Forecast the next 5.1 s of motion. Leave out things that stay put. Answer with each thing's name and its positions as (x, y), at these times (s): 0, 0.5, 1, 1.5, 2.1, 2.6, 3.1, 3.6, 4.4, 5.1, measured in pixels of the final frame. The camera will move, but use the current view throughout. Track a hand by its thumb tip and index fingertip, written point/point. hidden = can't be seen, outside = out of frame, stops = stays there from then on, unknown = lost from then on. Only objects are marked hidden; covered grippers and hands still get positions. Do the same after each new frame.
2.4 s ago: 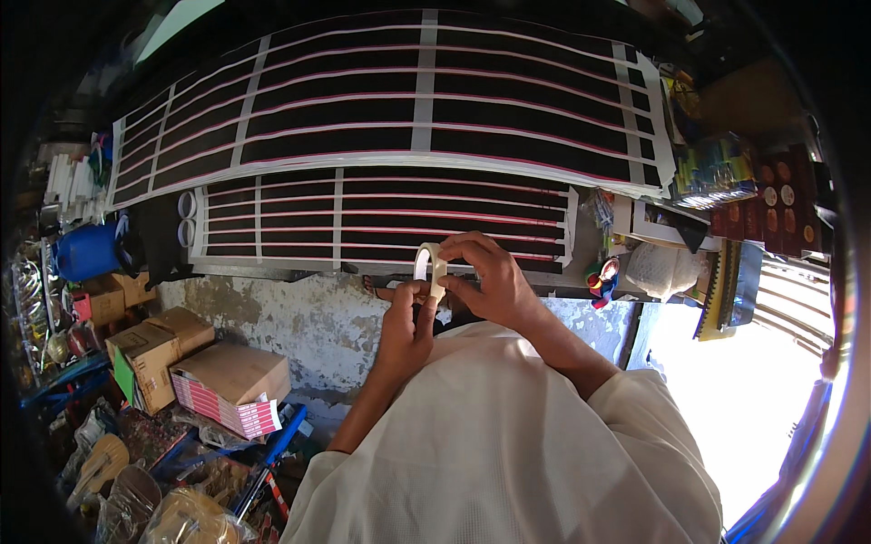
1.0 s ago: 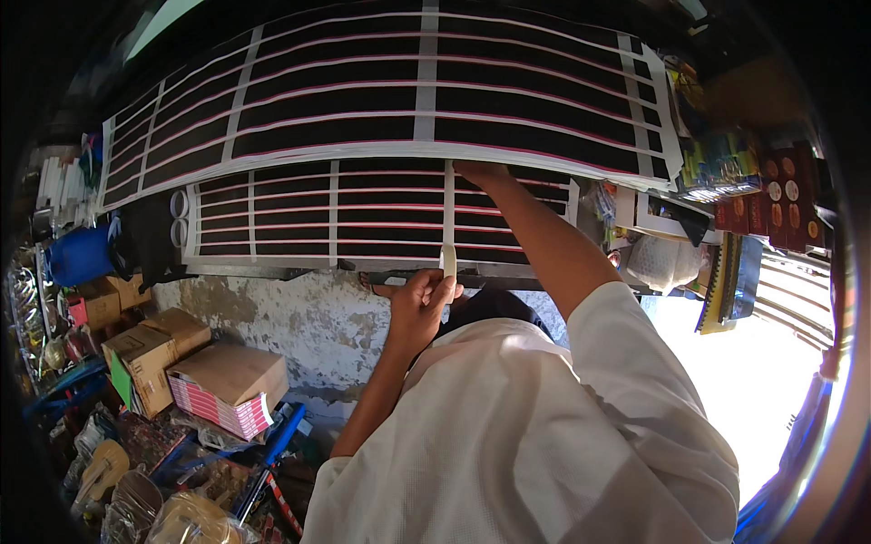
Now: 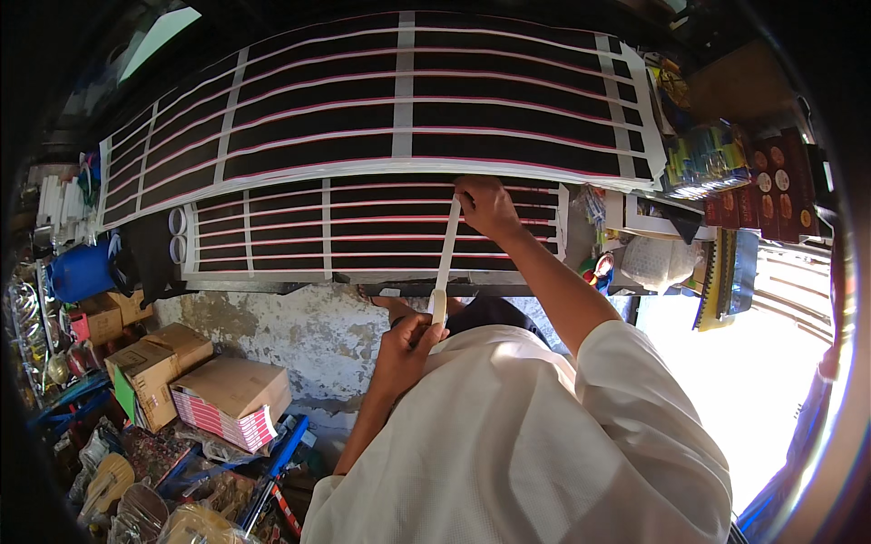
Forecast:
roll of white tape: (438, 307) (439, 303) (442, 280) (444, 278) (444, 289) (440, 317) (439, 319) (439, 317) (438, 306) (469, 303)
left hand: (437, 326)/(438, 324) (440, 322)/(442, 320) (446, 296)/(447, 296) (448, 294)/(450, 293) (453, 288)/(453, 303) (445, 281)/(444, 306) (445, 278)/(446, 306) (446, 278)/(443, 300) (446, 282)/(444, 297) (475, 298)/(472, 297)
right hand: (460, 194)/(460, 191) (459, 186)/(458, 183) (448, 176)/(443, 151) (445, 170)/(442, 149) (436, 149)/(436, 128) (443, 153)/(442, 129) (439, 148)/(437, 124) (442, 173)/(441, 161) (448, 286)/(445, 267) (447, 270)/(438, 262)

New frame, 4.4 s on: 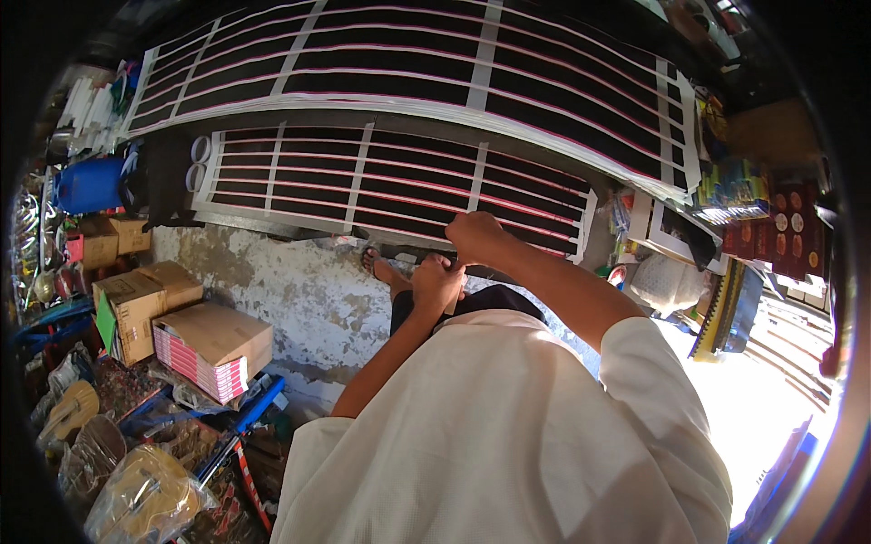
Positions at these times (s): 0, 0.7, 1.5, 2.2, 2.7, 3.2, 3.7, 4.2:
roll of white tape: (450, 282) (481, 285) (446, 268) (375, 245) (106, 162) (118, 119) stops
left hand: (462, 260)/(456, 275) (488, 282)/(485, 280) (443, 304)/(404, 242) (376, 276)/(345, 213) (127, 180)/(121, 164) (118, 140)/(110, 120) (324, 235)/(321, 218) (360, 237)/(351, 213)
right hand: (463, 265)/(463, 246) (465, 249)/(457, 240) (436, 299)/(440, 242) (380, 252)/(383, 215) (385, 264)/(400, 225) (436, 319)/(455, 303) (538, 310)/(546, 305) (562, 270)/(576, 268)

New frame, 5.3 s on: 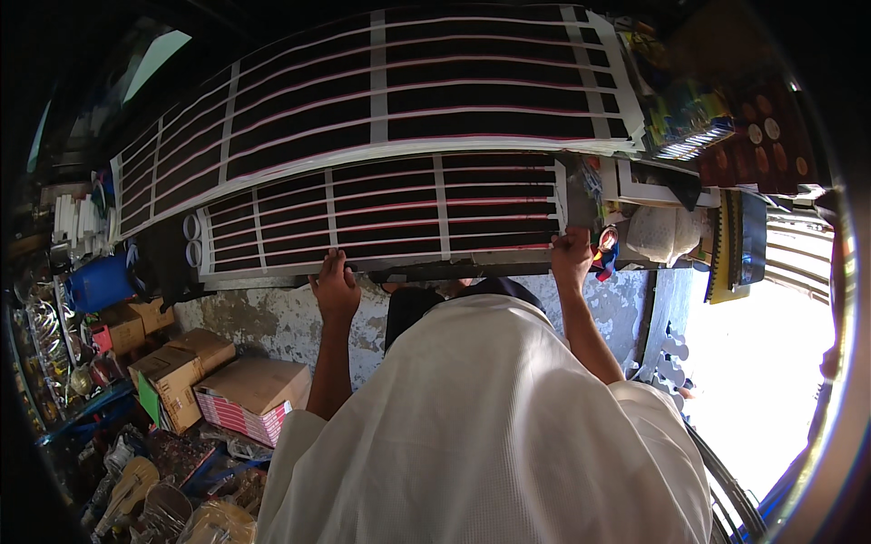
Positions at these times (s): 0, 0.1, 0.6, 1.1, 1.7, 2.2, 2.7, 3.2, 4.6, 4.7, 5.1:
left hand: (346, 270)/(340, 252) (346, 270)/(340, 252) (399, 263)/(392, 244) (435, 251)/(429, 238) (436, 251)/(431, 239) (436, 251)/(431, 239) (429, 250)/(428, 241) (440, 251)/(440, 243) (439, 248)/(438, 236) (439, 248)/(438, 237) (389, 237)/(384, 225)
right hand: (557, 237)/(569, 231) (557, 238)/(569, 231) (501, 246)/(504, 230) (461, 249)/(460, 233) (460, 250)/(461, 236) (460, 250)/(462, 236) (466, 250)/(464, 237) (469, 248)/(467, 237) (470, 249)/(468, 237) (470, 248)/(468, 237) (523, 228)/(526, 216)

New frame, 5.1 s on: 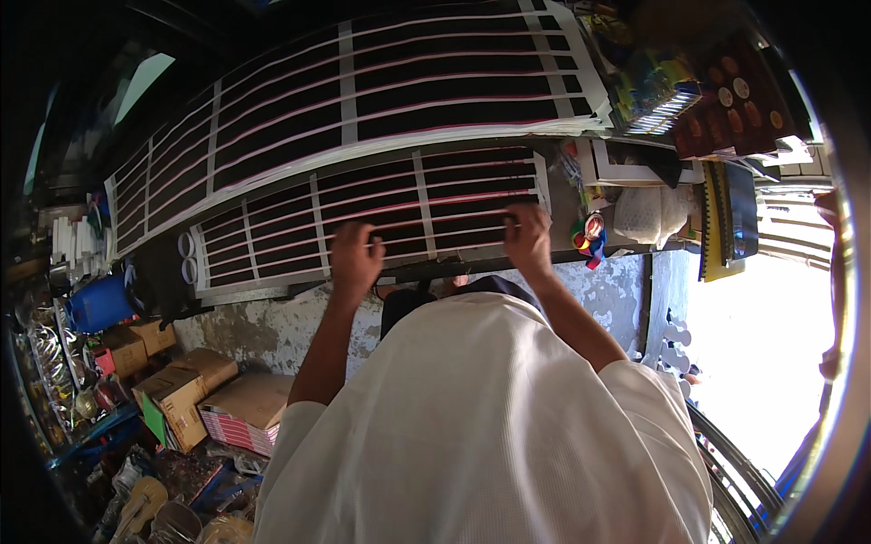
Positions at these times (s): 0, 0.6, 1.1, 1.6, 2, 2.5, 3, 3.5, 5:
left hand: (376, 241)/(371, 230) (325, 251)/(317, 240) (334, 257)/(319, 239) (336, 260)/(321, 240) (335, 260)/(322, 240) (336, 260)/(321, 240) (335, 259)/(320, 240) (376, 273)/(361, 251) (404, 263)/(387, 244)
right hand: (508, 223)/(510, 210) (531, 217)/(545, 210) (534, 209)/(542, 205) (537, 192)/(540, 190) (543, 214)/(543, 213) (542, 214)/(542, 213) (540, 210)/(540, 205) (493, 226)/(483, 214) (447, 232)/(439, 221)

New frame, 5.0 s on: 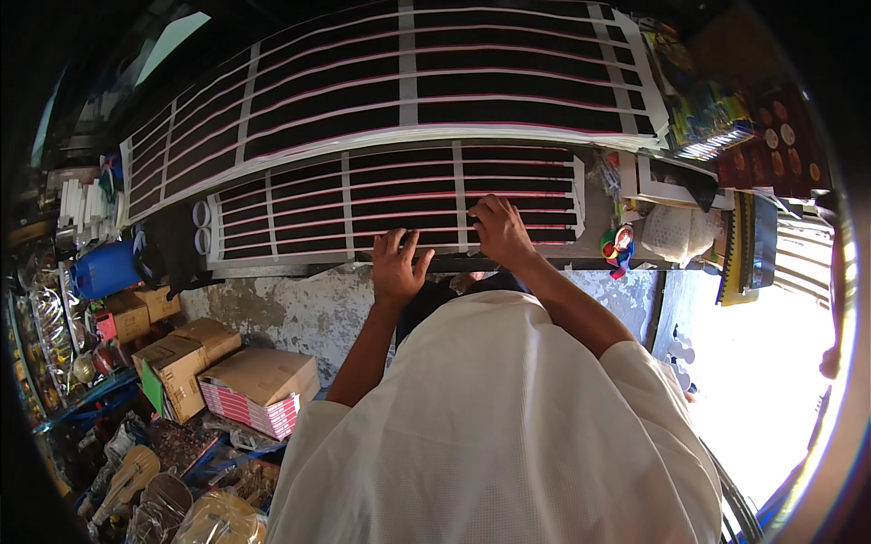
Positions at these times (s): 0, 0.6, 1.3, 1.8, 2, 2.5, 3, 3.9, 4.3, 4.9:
left hand: (432, 253)/(416, 231) (424, 251)/(411, 236) (434, 243)/(426, 228) (443, 226)/(450, 214) (443, 224)/(452, 214) (439, 228)/(453, 215) (425, 228)/(427, 214) (387, 245)/(380, 225) (423, 251)/(417, 225) (457, 248)/(456, 222)

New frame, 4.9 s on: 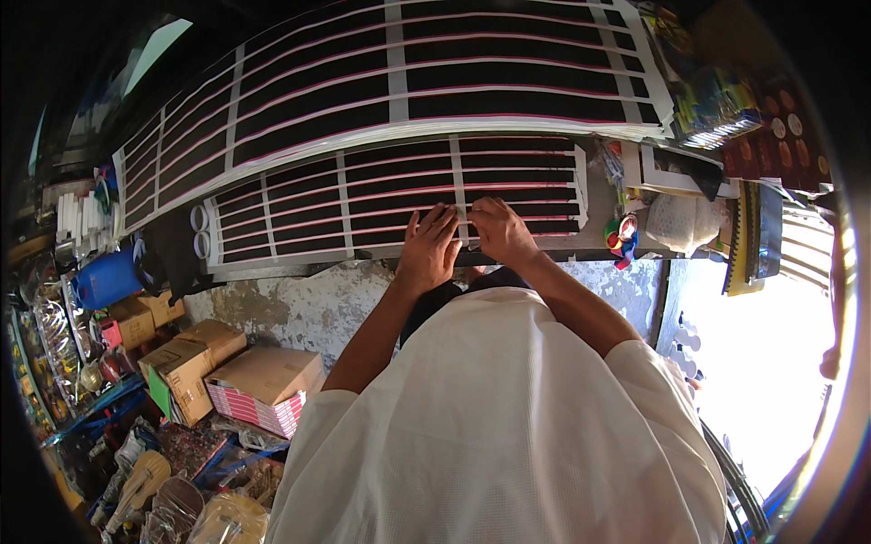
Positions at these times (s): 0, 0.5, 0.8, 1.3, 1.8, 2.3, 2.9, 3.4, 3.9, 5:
left hand: (458, 242)/(456, 216) (451, 219)/(452, 209) (450, 220)/(451, 210) (450, 219)/(452, 209) (447, 220)/(450, 207) (457, 219)/(457, 209) (462, 221)/(462, 207) (456, 218)/(456, 209) (402, 213)/(399, 200) (341, 224)/(331, 210)
right hand: (481, 225)/(471, 218) (486, 224)/(473, 209) (483, 220)/(472, 208) (480, 219)/(471, 208) (481, 219)/(478, 201) (483, 220)/(478, 201) (483, 220)/(479, 202) (482, 219)/(480, 201) (534, 211)/(535, 198) (562, 199)/(578, 191)

